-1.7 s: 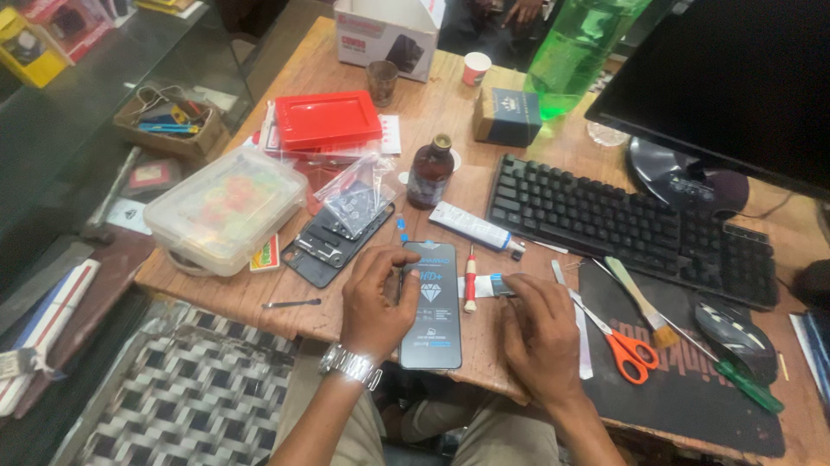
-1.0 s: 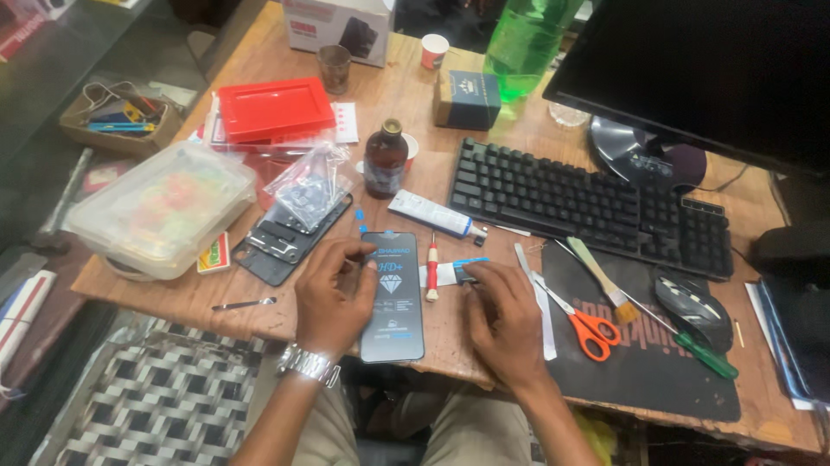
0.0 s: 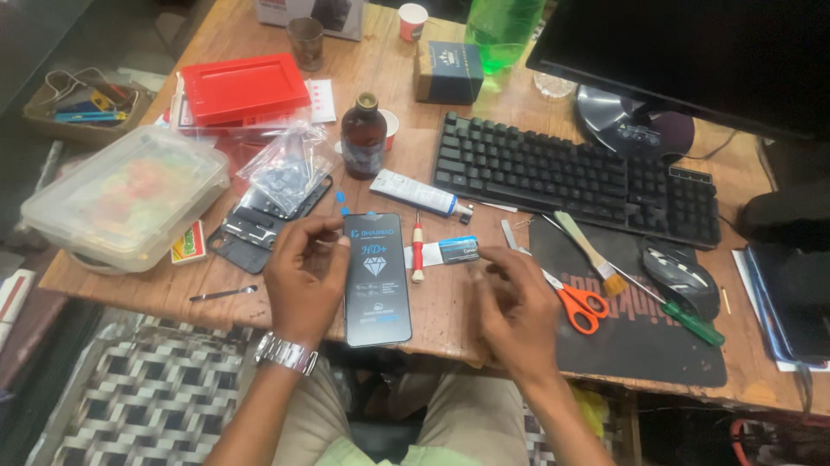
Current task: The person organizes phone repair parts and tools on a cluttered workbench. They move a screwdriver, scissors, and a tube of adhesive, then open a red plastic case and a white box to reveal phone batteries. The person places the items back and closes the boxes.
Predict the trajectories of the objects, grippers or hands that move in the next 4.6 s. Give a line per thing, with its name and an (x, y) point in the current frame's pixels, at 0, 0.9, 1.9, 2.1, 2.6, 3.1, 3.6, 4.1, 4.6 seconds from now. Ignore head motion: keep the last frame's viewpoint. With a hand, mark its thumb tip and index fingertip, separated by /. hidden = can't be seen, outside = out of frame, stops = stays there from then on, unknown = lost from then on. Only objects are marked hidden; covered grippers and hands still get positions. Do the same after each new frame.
small red and white screwdriver: (418, 251) (424, 255) (499, 271) (499, 265) (501, 260) (509, 260) (512, 258) (523, 257) (534, 256)
metal tweezers: (508, 237) (508, 237) (511, 259) (508, 252) (517, 257) (517, 257) (524, 260) (537, 278) (550, 295)
flat metal pry strip: (532, 290) (532, 290) (532, 290) (532, 290) (532, 290) (550, 284) (550, 299) (602, 283) (593, 297)
orange-handled scissors: (576, 300) (576, 300) (576, 300) (576, 300) (568, 294) (645, 302) stops
left hand: (342, 240)/(336, 221) (382, 303)/(375, 279) (504, 262)/(489, 262) (505, 260)/(490, 257) (516, 263)/(495, 253) (523, 269)/(505, 252) (534, 264)/(506, 254) (536, 264)/(519, 234) (545, 273)/(533, 268)
right hand: (479, 279)/(485, 253) (425, 278)/(438, 268) (518, 285)/(525, 276) (513, 285)/(519, 278) (563, 304)/(579, 289) (541, 296)/(555, 294) (545, 290)/(553, 298) (595, 291)/(608, 284) (592, 296)/(596, 289)

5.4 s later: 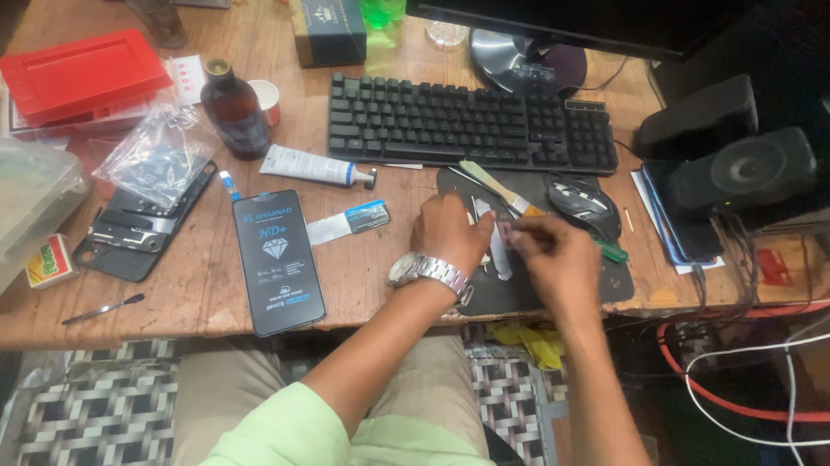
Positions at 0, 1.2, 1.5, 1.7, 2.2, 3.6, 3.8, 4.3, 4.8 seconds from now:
orange-handled scissors: (547, 234) (547, 234) (547, 234) (547, 234) (547, 234) (540, 242) (523, 239) (511, 241) (511, 241)
small pale-handled brush: (501, 190) (497, 195) (502, 222) (497, 219) (480, 227) stops
long green-handled screwdriver: (602, 246) (602, 246) (602, 246) (602, 246) (587, 242) (653, 259) stops
pry blade with blue and black handle: (349, 223) (349, 223) (349, 223) (349, 223) (349, 223) (349, 223) (349, 223) (349, 223) (378, 234)
left hand: (490, 213)/(461, 211) (475, 236)/(460, 221) (476, 238)/(459, 218) (474, 236)/(458, 215) (475, 238)/(458, 213) (438, 263)/(428, 235) (403, 271)/(399, 244) (259, 260)/(243, 235) (274, 270)/(250, 241)
right hand: (517, 235)/(522, 223) (501, 223)/(527, 214) (496, 250)/(514, 244) (502, 245)/(520, 233) (586, 249)/(590, 233) (538, 269)/(553, 237) (524, 269)/(538, 234) (411, 262)/(402, 231) (388, 243)/(393, 227)

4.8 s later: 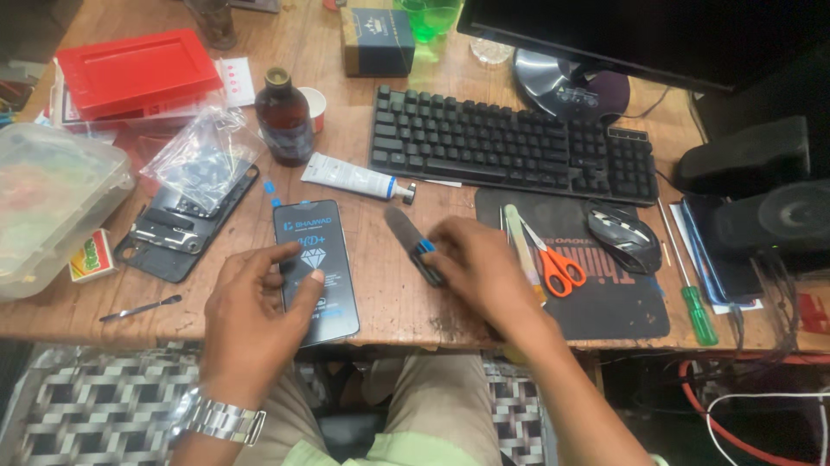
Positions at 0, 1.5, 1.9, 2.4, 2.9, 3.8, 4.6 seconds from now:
pry blade with blue and black handle: (415, 246) hidden hidden (603, 299) stops
white adhesive tube: (350, 177) (350, 177) (350, 177) (350, 177) (350, 177) (477, 202) (594, 254)
small black tube cap: (409, 194) (409, 194) (409, 194) (424, 191) (467, 198) (551, 210) (551, 210)
left hand: (316, 278)/(294, 246) (360, 280)/(350, 251) (365, 277)/(355, 247) (364, 277)/(353, 248) (334, 273)/(319, 245) (327, 287)/(300, 252) (324, 284)/(281, 240)
right hand: (429, 258)/(434, 242) (499, 202)/(502, 193) (506, 199)/(503, 185) (419, 203)/(424, 184) (528, 202)/(536, 186) (525, 264)/(531, 251) (558, 283)/(581, 256)

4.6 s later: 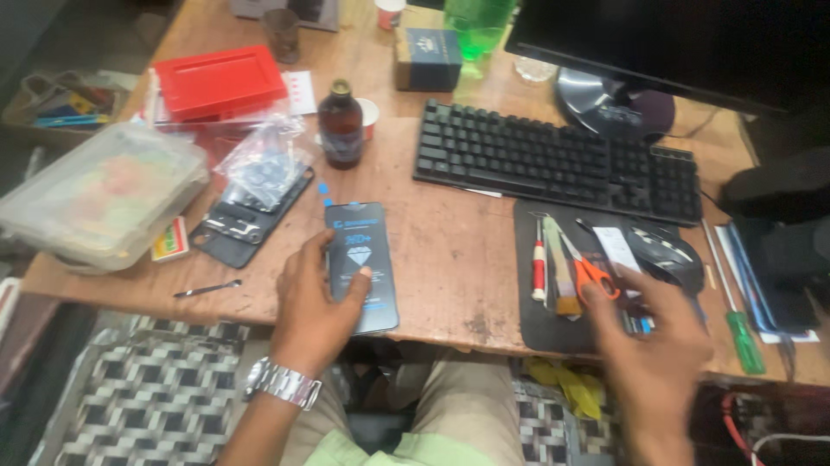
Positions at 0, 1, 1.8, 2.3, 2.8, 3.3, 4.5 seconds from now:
brown glass bottle: (341, 126) (549, 185) (746, 312) (729, 309) stops
phone with HD+ screen protector: (362, 267) (366, 268) (361, 266) (372, 265) (391, 266) (459, 263) (457, 262)
small clear zip bag: (265, 163) (265, 163) (265, 163) (265, 163) (265, 163) (265, 163) (394, 200)
left hand: (364, 280)/(328, 236) (366, 280)/(326, 241) (354, 281)/(314, 244) (349, 276)/(323, 239) (372, 272)/(346, 239) (443, 261)/(418, 228) (373, 205)/(367, 178)
right hand: (591, 294)/(616, 269) (512, 209)/(550, 165) (717, 324)/(743, 306) (687, 320)/(721, 308) (421, 286)/(430, 256) (488, 276)/(506, 247) (434, 239)/(443, 209)

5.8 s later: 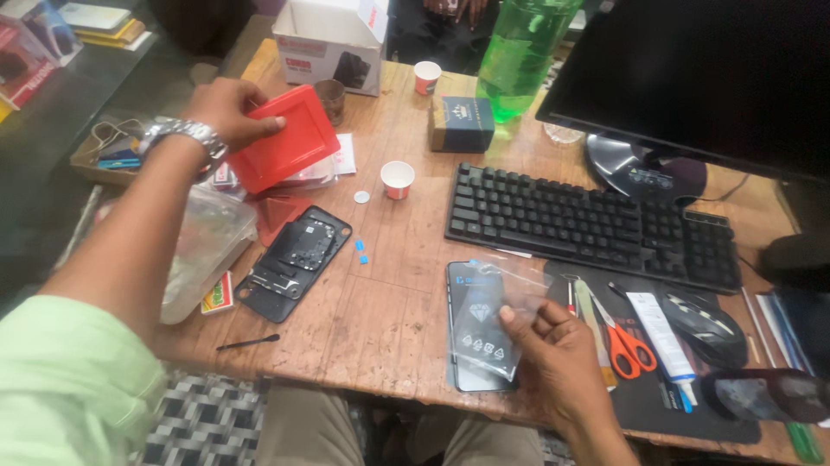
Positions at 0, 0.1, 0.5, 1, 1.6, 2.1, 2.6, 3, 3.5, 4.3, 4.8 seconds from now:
small clear zip bag: (495, 317) (493, 323) (502, 339) (469, 363) (460, 370) (457, 388) (462, 398) (468, 377) (465, 388) (372, 353) (374, 344)
red plastic tray: (283, 138) (282, 132) (381, 312) (378, 343) (371, 354) stops
left hand: (282, 127)/(263, 109) (283, 120)/(260, 101) (375, 295)/(358, 274) (380, 332)/(337, 312) (430, 332)/(413, 292) (447, 345)/(422, 289) (432, 343)/(416, 292) (443, 350)/(443, 322) (446, 370)/(439, 355) (361, 310)/(345, 305) (365, 336)/(334, 300)
right hand: (510, 313)/(503, 298) (509, 318)/(502, 302) (513, 336)/(508, 316) (481, 360)/(481, 341) (470, 365)/(469, 346) (492, 343)/(488, 337) (503, 350)/(514, 320) (485, 372)/(483, 337) (486, 367)/(483, 359) (397, 321)/(404, 315) (397, 320)/(402, 308)

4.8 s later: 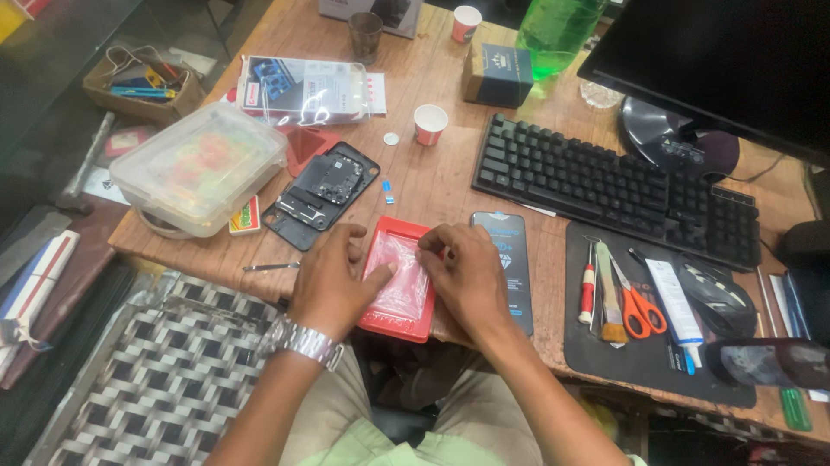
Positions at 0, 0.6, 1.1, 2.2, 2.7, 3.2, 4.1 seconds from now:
small clear zip bag: (397, 278) (401, 277) (406, 264) (405, 245) (411, 245) (417, 249) (434, 243)
red plastic tray: (399, 278) (401, 278) (409, 266) (395, 237) (401, 238) (408, 243) (428, 237)
clear plastic tray lid: (303, 91) (303, 91) (303, 91) (407, 176) (411, 237) (413, 243) (431, 236)
left hand: (388, 271)/(360, 233) (388, 281)/(360, 250) (390, 268)/(383, 247) (401, 247)/(389, 220) (355, 225)/(386, 209) (389, 234)/(394, 221) (407, 257)/(407, 230)
right hand: (422, 257)/(428, 246) (415, 287)/(435, 249) (408, 170)/(406, 134) (461, 206)/(469, 176) (466, 258)/(462, 238) (467, 267)/(464, 245) (493, 274)/(482, 261)

